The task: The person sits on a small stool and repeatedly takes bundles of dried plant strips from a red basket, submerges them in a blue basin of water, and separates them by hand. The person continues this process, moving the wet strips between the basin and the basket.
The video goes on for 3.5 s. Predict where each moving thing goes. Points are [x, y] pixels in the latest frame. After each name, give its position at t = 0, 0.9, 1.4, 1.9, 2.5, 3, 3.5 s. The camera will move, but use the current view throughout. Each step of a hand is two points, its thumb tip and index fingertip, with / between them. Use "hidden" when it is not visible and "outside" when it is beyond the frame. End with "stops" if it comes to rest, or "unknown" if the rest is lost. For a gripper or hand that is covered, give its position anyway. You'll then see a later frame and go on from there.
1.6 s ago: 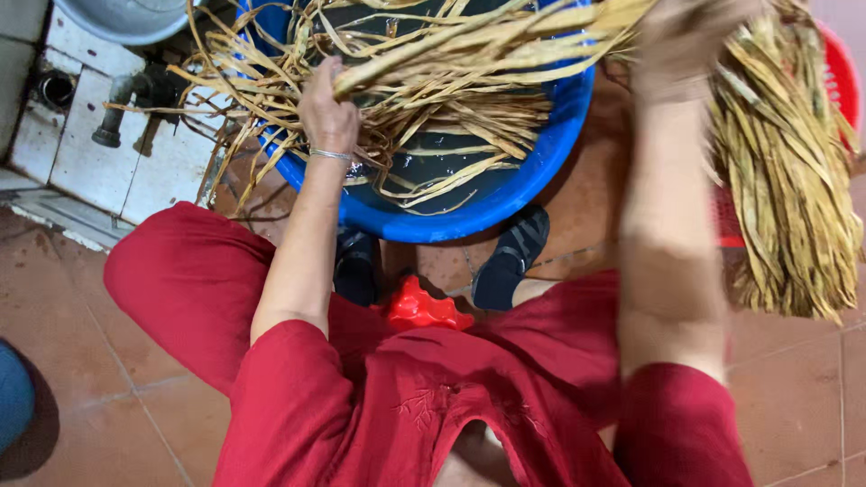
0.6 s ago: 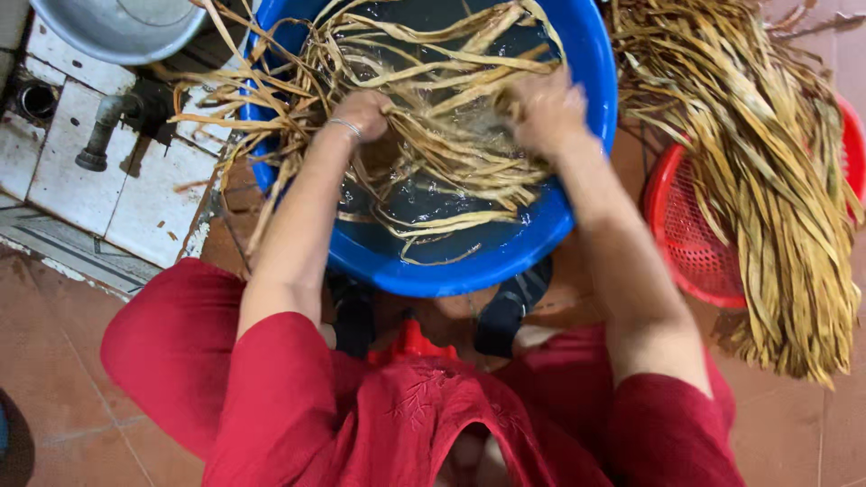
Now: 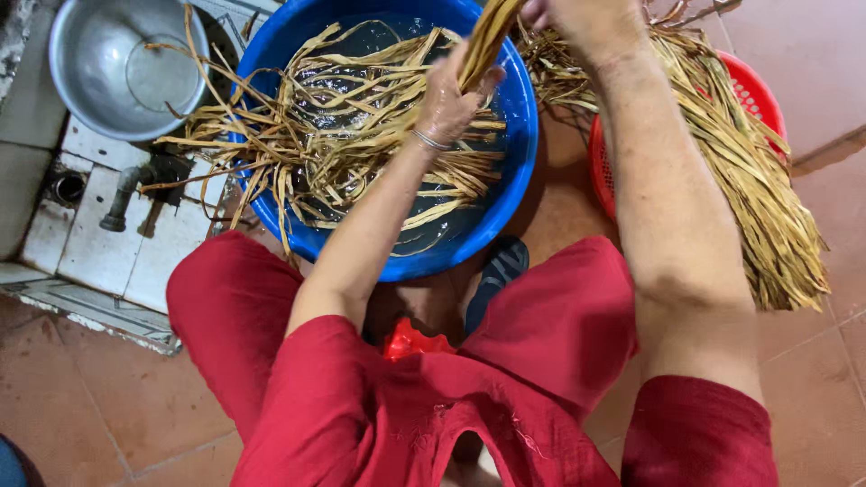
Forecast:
bundle of dried plant strips: [484, 43] [527, 45] [742, 158] [699, 175] hidden hidden hidden
large loose bundle of dried plant strips: [345, 146] [345, 146] [345, 146] [345, 146] [345, 146] [377, 156] [373, 141]
left hand: [505, 88]/[477, 32] [427, 51]/[438, 48] [561, 92]/[574, 64] [427, 171]/[430, 163] [405, 180]/[396, 164] [412, 125]/[370, 69] unknown

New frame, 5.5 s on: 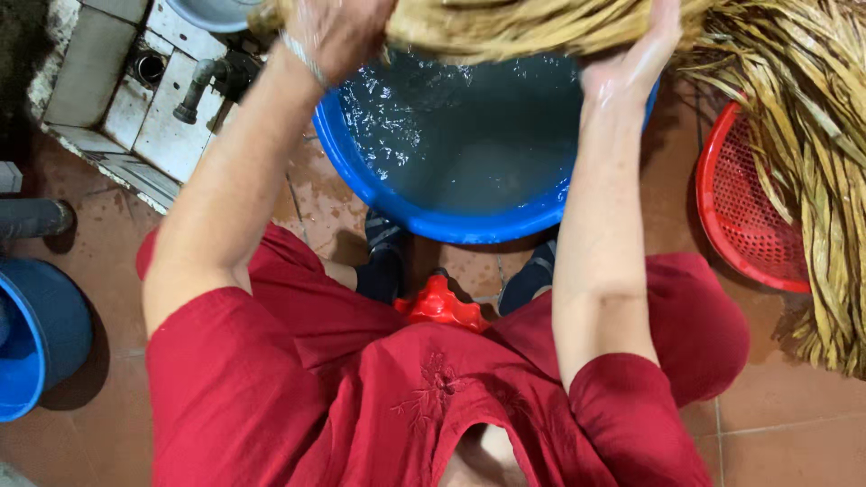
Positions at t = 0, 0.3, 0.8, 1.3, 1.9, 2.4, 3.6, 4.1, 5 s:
large loose bundle of dried plant strips: [474, 27] [420, 123] [443, 108] [412, 150] stops
thin bunch of dried plant strips: hidden hidden hidden [502, 25] [616, 90] [577, 95] [675, 81] [656, 89] [569, 31]
left hand: [370, 60]/[379, 18] [396, 159]/[379, 118] outside [510, 22]/[512, 21] [598, 107]/[582, 113] [456, 135]/[450, 128] outside [350, 8]/outside [521, 51]/[530, 34]
right hand: outside [542, 92]/[557, 85] [536, 100]/[537, 115] [572, 78]/[581, 78] [665, 42]/[654, 44] outside outside outside outside

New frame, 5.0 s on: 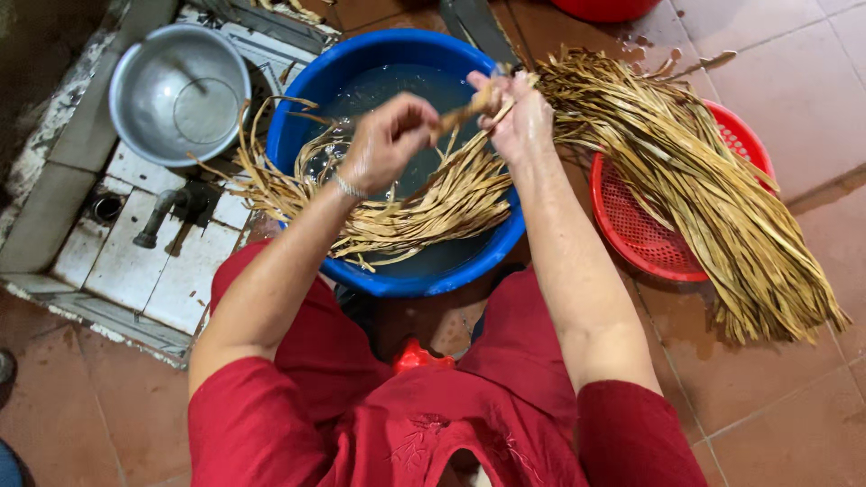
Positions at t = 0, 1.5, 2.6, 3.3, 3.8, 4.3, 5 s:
thin bunch of dried plant strips: [460, 119] [466, 118] [482, 119] [477, 100] [468, 116] [476, 124] [485, 111]
left hand: [429, 133]/[433, 122] [461, 128]/[456, 129] [470, 126]/[476, 137] [453, 133]/[452, 132] [452, 128]/[441, 119] [456, 135]/[459, 148] [453, 133]/[454, 133]
right hand: [522, 72]/[494, 74] [488, 63]/[485, 69] [498, 61]/[491, 73] [522, 53]/[527, 67] [475, 98]/[484, 99] [492, 84]/[486, 72] [515, 59]/[514, 70]

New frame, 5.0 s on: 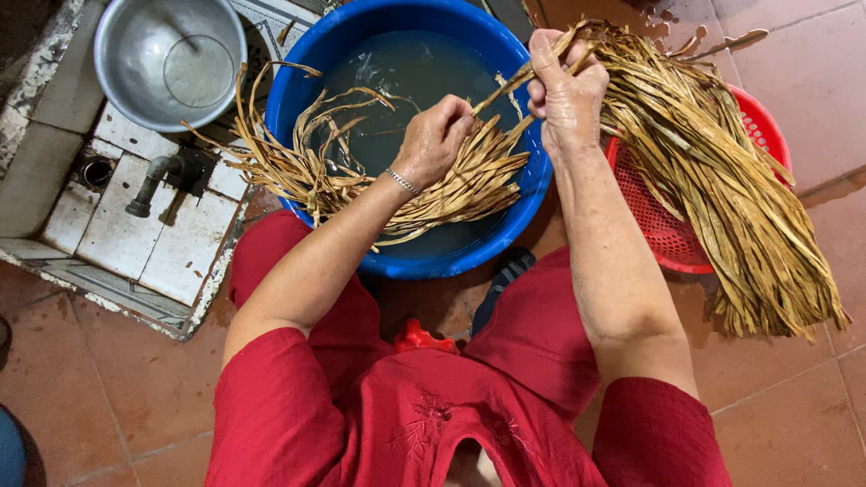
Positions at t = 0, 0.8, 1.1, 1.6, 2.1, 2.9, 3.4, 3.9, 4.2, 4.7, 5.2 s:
thin bunch of dried plant strips: [503, 92] [529, 117] [514, 109] [531, 110] [541, 124] [551, 145] [616, 173] [651, 208] [612, 188] [514, 134] [533, 143]
left hand: [468, 114]/[468, 114] [502, 134]/[501, 154] [494, 126]/[500, 112] [510, 139]/[509, 133] [520, 142]/[517, 162] [497, 194]/[494, 214] [445, 239]/[444, 245] [424, 231]/[433, 227] [448, 173]/[441, 174] [484, 159]/[488, 161] [511, 166]/[514, 170]
right hand: [542, 37]/[538, 49] [603, 21]/[580, 48] [550, 49]/[557, 58] [578, 48]/[564, 48] [589, 53]/[576, 59] unknown

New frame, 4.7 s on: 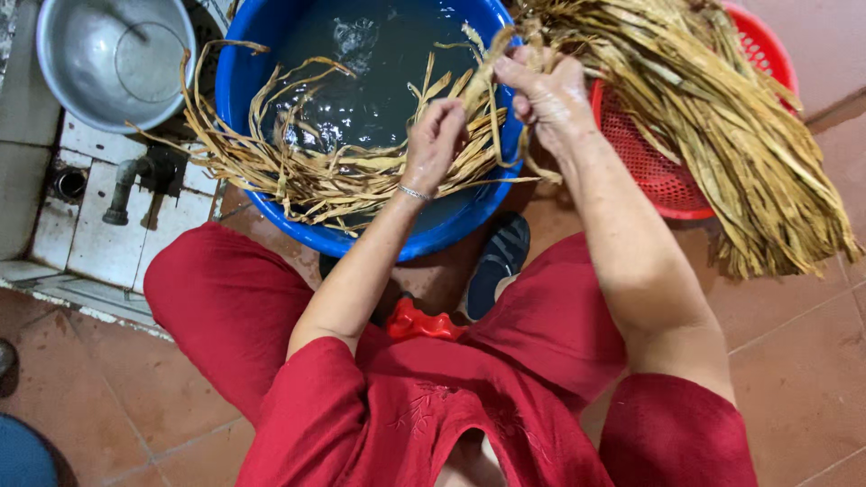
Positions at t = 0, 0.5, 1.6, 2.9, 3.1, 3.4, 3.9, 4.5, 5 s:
thin bunch of dried plant strips: [487, 78] [507, 85] [510, 53] [621, 144] [621, 158] [613, 175] [598, 165] [555, 141] [516, 80]
left hand: [459, 112]/[464, 113] [487, 115]/[491, 120] [502, 59]/[511, 81] [482, 208]/[477, 207] [463, 217]/[457, 217] [427, 228]/[421, 227] [382, 222]/[385, 213] [430, 106]/[425, 111] [484, 135]/[491, 127]
right hand: [502, 57]/[517, 60] [526, 29]/[529, 32] [519, 13]/[516, 23] [784, 42]/[783, 49] [777, 58]/[777, 68] [755, 80]/[760, 92] [712, 75]/[726, 92] [572, 33]/[572, 49] [541, 30]/[536, 25]

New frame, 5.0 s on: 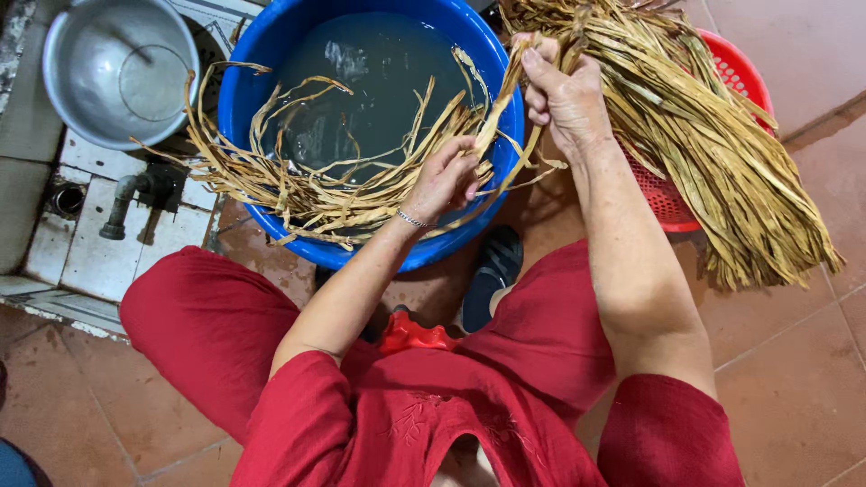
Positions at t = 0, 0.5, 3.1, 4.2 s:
left hand: [473, 153]/[480, 145] [486, 85]/[495, 111] [423, 161]/[427, 157] [482, 85]/[490, 97]
right hand: [525, 55]/[521, 50] [491, 70]/[479, 72] unknown

